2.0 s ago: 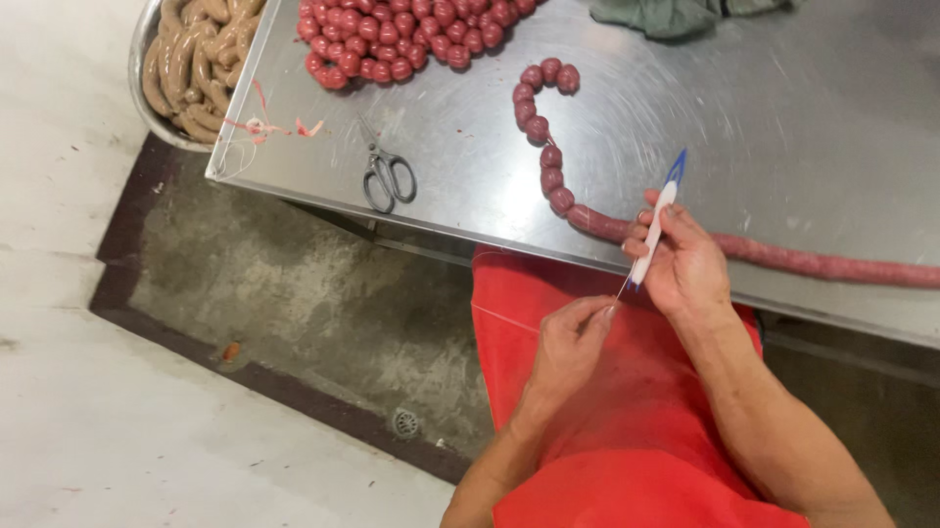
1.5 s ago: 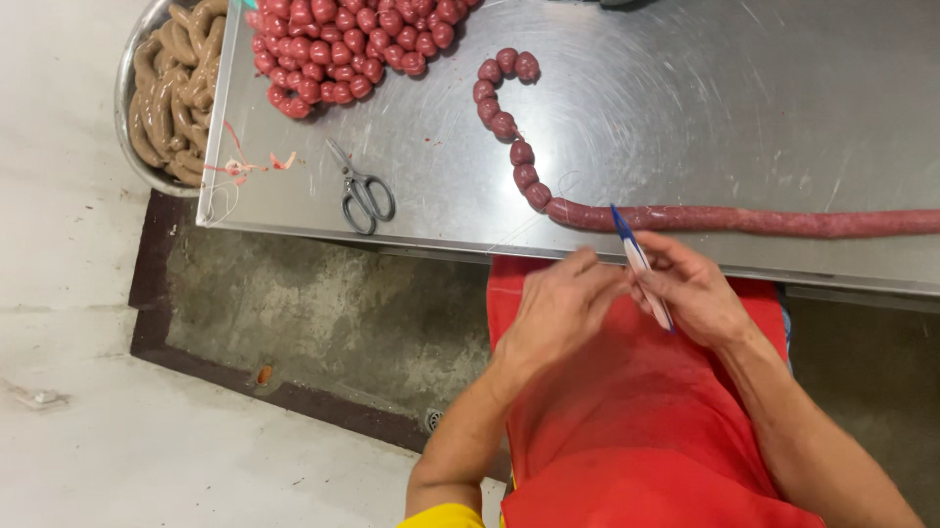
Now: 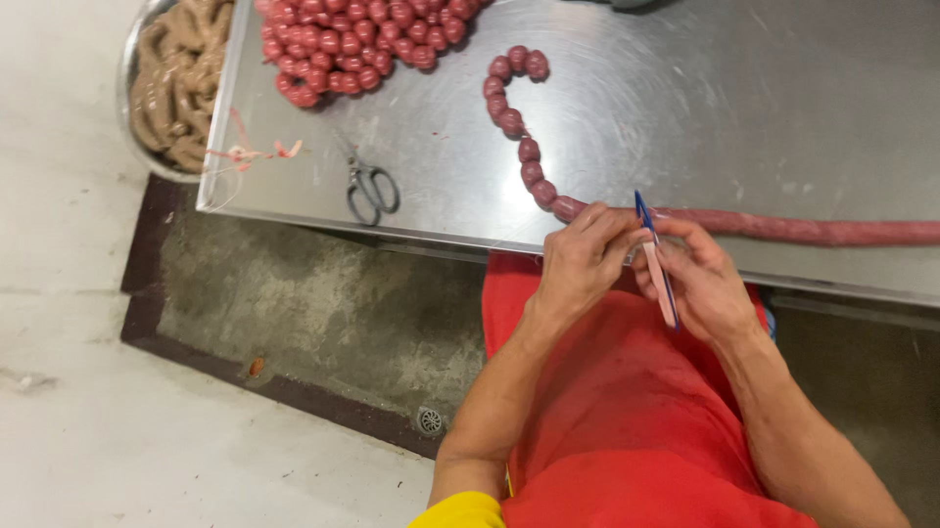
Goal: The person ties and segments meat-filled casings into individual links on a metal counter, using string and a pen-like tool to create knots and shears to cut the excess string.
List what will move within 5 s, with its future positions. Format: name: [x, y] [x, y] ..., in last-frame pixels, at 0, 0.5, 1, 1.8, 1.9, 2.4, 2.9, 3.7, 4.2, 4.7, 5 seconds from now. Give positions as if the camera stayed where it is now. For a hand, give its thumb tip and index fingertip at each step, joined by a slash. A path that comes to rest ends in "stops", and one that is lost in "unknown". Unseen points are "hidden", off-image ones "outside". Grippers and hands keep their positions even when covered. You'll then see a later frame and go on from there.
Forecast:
blue and white string-wound netting needle: [656, 261] [709, 216] [642, 292] [507, 139] [531, 83] [512, 222] [574, 204] [443, 382] [521, 265] [604, 142] [587, 81]
short chain of round red sausage links: [517, 132] [517, 132] [517, 132] [517, 132] [517, 132] [517, 132] [517, 132] [520, 137] [512, 117] [521, 79] [511, 71]
long red meat-filled casing: [793, 230] [793, 230] [793, 230] [767, 237] [756, 231] [754, 225] [772, 223] [758, 234] [778, 225] [765, 223] [749, 230]
left hand: [643, 234]/[634, 220] [681, 311]/[680, 308] [639, 231]/[630, 222] [536, 150]/[539, 148] [558, 86]/[563, 68] [511, 232]/[507, 215] [582, 217]/[580, 188] [472, 406]/[488, 390] [523, 283]/[511, 250] [567, 96]/[542, 61] [606, 88]/[603, 87]
right hand: [665, 248]/[652, 226] [724, 194]/[740, 180] [658, 260]/[638, 254] [570, 219]/[592, 207] [558, 216]/[572, 207] [603, 211]/[604, 209] [584, 230]/[590, 211] [574, 229]/[584, 220] [617, 225]/[625, 189] [555, 217]/[561, 195] [601, 209]/[591, 191]

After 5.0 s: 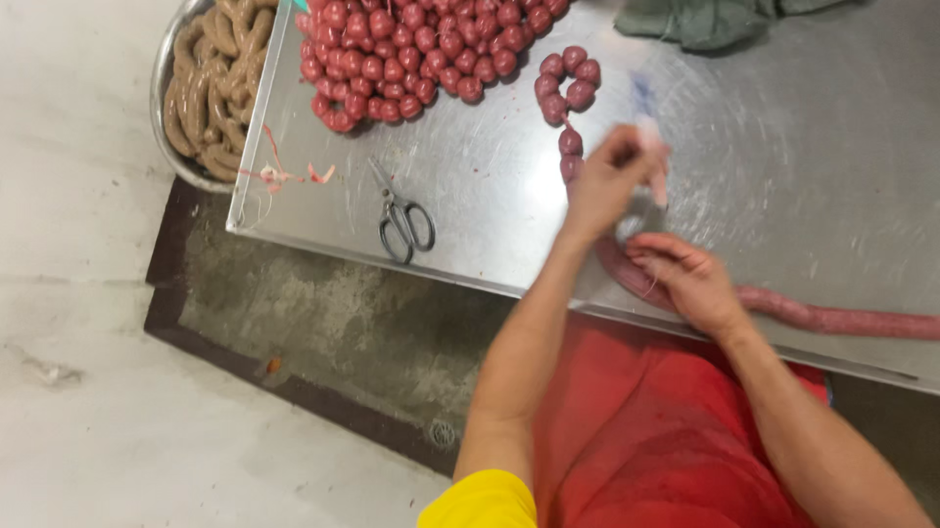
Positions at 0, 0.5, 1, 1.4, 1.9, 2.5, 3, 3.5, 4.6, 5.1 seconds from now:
blue and white string-wound netting needle: [649, 139] [581, 214] [559, 195] [503, 333] [540, 304] [704, 193] [545, 271] [627, 251] [464, 332] [606, 366]
short chain of round red sausage links: [567, 129] [536, 142] [558, 147] [556, 156] [588, 147] [619, 153] [596, 163] [587, 163] [573, 165] [591, 154]
long red meat-filled casing: [822, 320] [782, 303] [794, 300] [793, 306] [851, 324] [902, 317] [849, 325] [838, 324] [834, 324] [853, 320]
left hand: [670, 146]/[665, 142] [589, 236]/[575, 201] [574, 217]/[583, 210] [513, 353]/[526, 332] [538, 298]/[536, 270] [718, 206]/[699, 202] [570, 280]/[547, 264] [639, 259]/[634, 240] [481, 364]/[493, 327] [607, 370]/[619, 374]
right hand: [649, 264]/[638, 241] [615, 257]/[606, 237] [608, 266]/[631, 250] [607, 269]/[620, 257] [650, 277]/[669, 251] [640, 297]/[636, 260] [659, 286]/[649, 264] [642, 285]/[650, 262] [640, 268]/[652, 263] [678, 246]/[664, 261]

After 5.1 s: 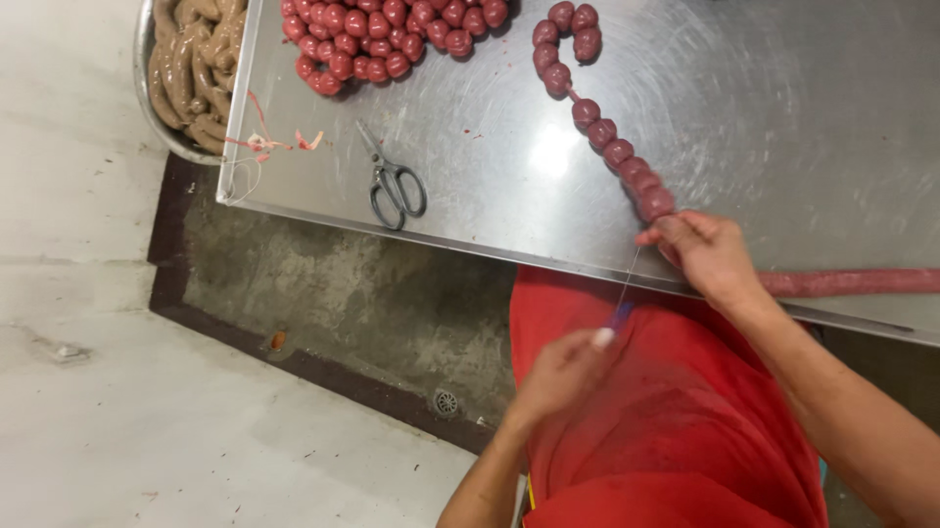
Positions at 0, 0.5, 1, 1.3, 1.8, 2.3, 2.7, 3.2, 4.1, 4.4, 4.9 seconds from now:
blue and white string-wound netting needle: [604, 337] [604, 236] [660, 211] [696, 255] [647, 254] [406, 256] [478, 206] [484, 225] stops
gray-handled metal shears: [389, 179] [389, 179] [389, 179] [389, 179] [389, 179] [389, 179] [389, 179] [413, 192] [605, 274] [402, 206] [364, 195]
short chain of round red sausage links: [586, 113] [584, 124] [571, 117] [564, 138] [584, 123] [566, 137] [561, 128] [562, 124] [552, 128] [552, 128] [515, 131]
long red meat-filled casing: [852, 282] [856, 296] [857, 280] [877, 290] [902, 295] [876, 290] [844, 296] [850, 283] [891, 282] [866, 295] [866, 295]
left hand: [604, 340]/[616, 344] [605, 248]/[602, 220] [662, 228]/[653, 188] [702, 274]/[692, 234] [658, 266]/[650, 250] [429, 266]/[452, 272] [464, 185]/[466, 189] [431, 208]/[395, 199] [606, 316]/[621, 261] [430, 221]/[399, 194] [398, 211]/[362, 192]
right hand: [676, 214]/[662, 230] [650, 241]/[657, 228] [661, 237]/[647, 232] [676, 228]/[666, 226] [652, 238]/[651, 247] [650, 220]/[647, 224] [625, 238]/[635, 230] [661, 214]/[669, 208] [674, 240]/[650, 202] [617, 161]/[626, 146] [475, 94]/[472, 91]

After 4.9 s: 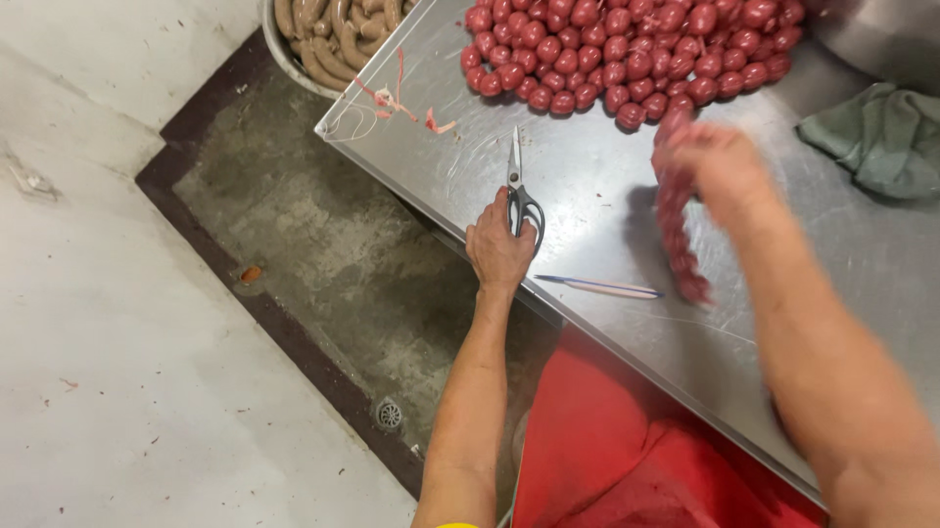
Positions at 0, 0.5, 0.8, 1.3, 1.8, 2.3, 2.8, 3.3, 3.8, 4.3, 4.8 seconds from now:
blue and white string-wound netting needle: [599, 286] [599, 286] [599, 286] [571, 229] [555, 255] stops
gray-handled metal shears: [520, 198] [515, 198] [546, 204] [506, 215] stops
short chain of round red sausage links: [674, 205] outside hidden hidden hidden hidden hidden hidden hidden hidden hidden
left hand: [527, 224]/[502, 190] [525, 222]/[500, 190] [548, 223]/[529, 198] [608, 230]/[608, 209] [863, 390]/[875, 455] outside outside [744, 490]/[738, 476] outside/[742, 508] [800, 500]/[730, 485] [818, 445]/[765, 451]
right hand: [672, 158]/[670, 154] [682, 29]/outside [788, 351]/[808, 332] [858, 418]/[848, 402] [904, 489]/[881, 471] outside/[875, 505] outside [786, 525]/[785, 501] outside [813, 509]/[810, 497] [815, 450]/[789, 445]

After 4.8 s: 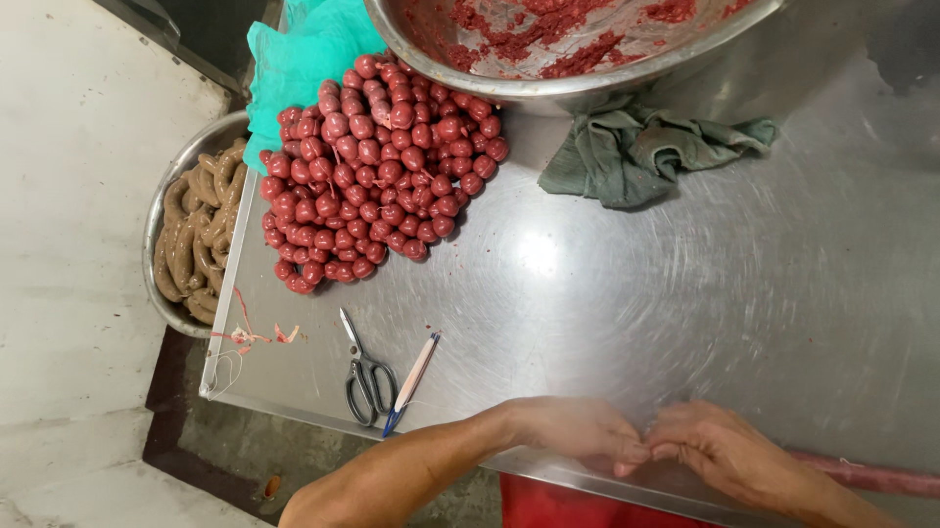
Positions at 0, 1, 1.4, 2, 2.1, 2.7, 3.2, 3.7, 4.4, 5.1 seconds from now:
blue and white string-wound netting needle: [411, 383] [411, 383] [411, 383] [411, 383] [411, 383] [411, 383] [411, 383] [411, 383] [472, 399] [710, 386]
long red meat-filled casing: [881, 478] [785, 422] [785, 422] [785, 422] [785, 422] [854, 493] [905, 520] [863, 440] [861, 433] outside
gray-green cloth rag: [643, 154] [643, 154] [643, 154] [694, 152] [729, 182] [774, 227] stops
right hand: [655, 452]/[645, 451] [727, 206]/[756, 175] [734, 198]/[764, 171] [771, 182]/[784, 162] [766, 195]/[755, 172] [764, 296]/[777, 251] [678, 478]/[692, 436] [677, 419]/[660, 424] [739, 471]/[746, 468] [734, 467]/[717, 466]

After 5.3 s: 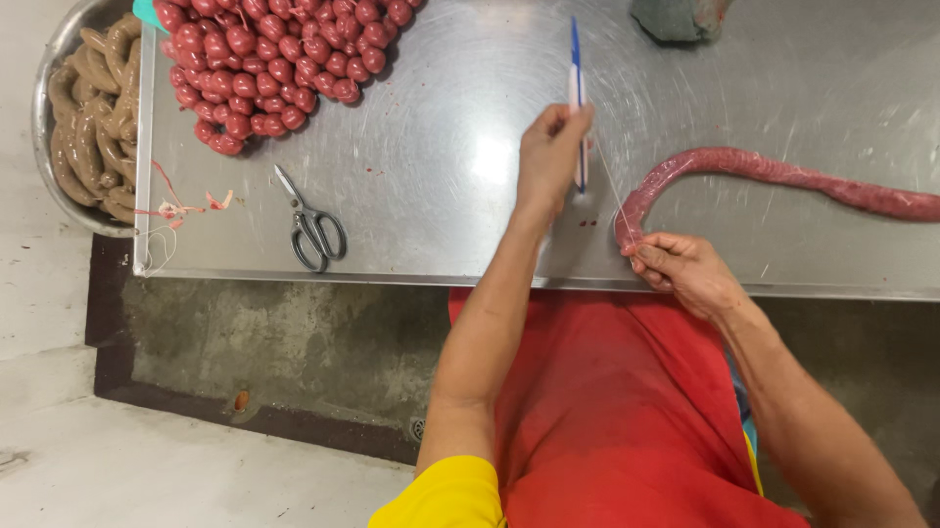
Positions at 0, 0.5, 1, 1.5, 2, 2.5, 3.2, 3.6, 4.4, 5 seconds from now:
blue and white string-wound netting needle: [579, 110] [474, 97] [498, 289] [585, 200] [527, 225] [555, 198] [596, 190] [622, 184] [480, 211] [480, 211]
gray-handled metal shears: [310, 221] [310, 221] [310, 221] [310, 221] [310, 221] [310, 221] [310, 221] [310, 221] [323, 241] [577, 280]
long red meat-filled casing: [837, 188] [846, 194] outside outside outside outside outside outside [758, 198] [861, 181]
left hand: [591, 109]/[590, 120] [467, 100]/[495, 87] [486, 282]/[503, 268] [620, 220]/[621, 188] [500, 207]/[508, 209] [597, 206]/[601, 185] [595, 275]/[613, 275] [631, 204]/[639, 180] [348, 236]/[319, 226] [588, 295]/[594, 264]
right hand: [646, 246]/[633, 252] [629, 257]/[623, 272] [667, 231]/[662, 227] [641, 233]/[636, 228] [655, 204]/[658, 205] [667, 227]/[663, 208] [622, 207]/[619, 210] [632, 217]/[631, 207] [622, 184]/[617, 196] [641, 166]/[630, 175]

